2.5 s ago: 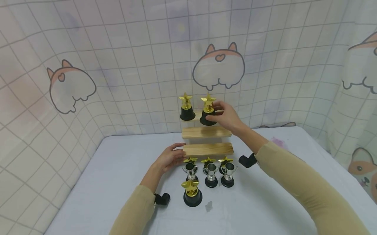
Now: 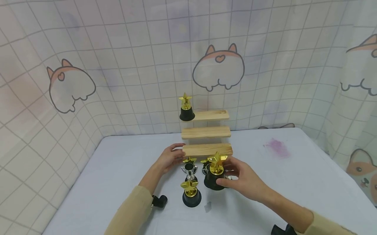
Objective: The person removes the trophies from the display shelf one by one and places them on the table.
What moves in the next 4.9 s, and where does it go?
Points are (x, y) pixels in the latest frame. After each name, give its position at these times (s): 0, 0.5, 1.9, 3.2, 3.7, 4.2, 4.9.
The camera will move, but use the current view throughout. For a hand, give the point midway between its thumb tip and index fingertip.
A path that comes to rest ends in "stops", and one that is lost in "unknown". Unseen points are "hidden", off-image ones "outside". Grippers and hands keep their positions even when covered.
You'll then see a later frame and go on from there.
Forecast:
gold star trophy with black base: (216, 172) (215, 182) (212, 194) stops
right hand: (215, 170) (215, 178) (210, 190) (223, 188) (229, 179) (220, 165) (213, 136)

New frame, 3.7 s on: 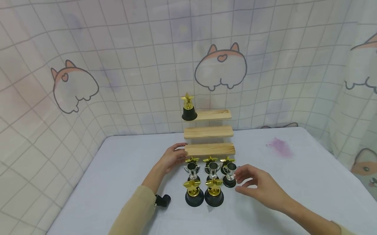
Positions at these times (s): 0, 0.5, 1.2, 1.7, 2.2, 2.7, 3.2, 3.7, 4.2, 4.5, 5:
gold star trophy with black base: (188, 108) (188, 108) (188, 108) (188, 108) (188, 108) (188, 108) (188, 108) (189, 109) (192, 109) (195, 109) (203, 113)
right hand: (232, 179) (223, 164) (216, 136) (206, 122) (198, 114) (194, 109) (188, 110) (189, 109) (192, 109) (195, 110) (203, 115)

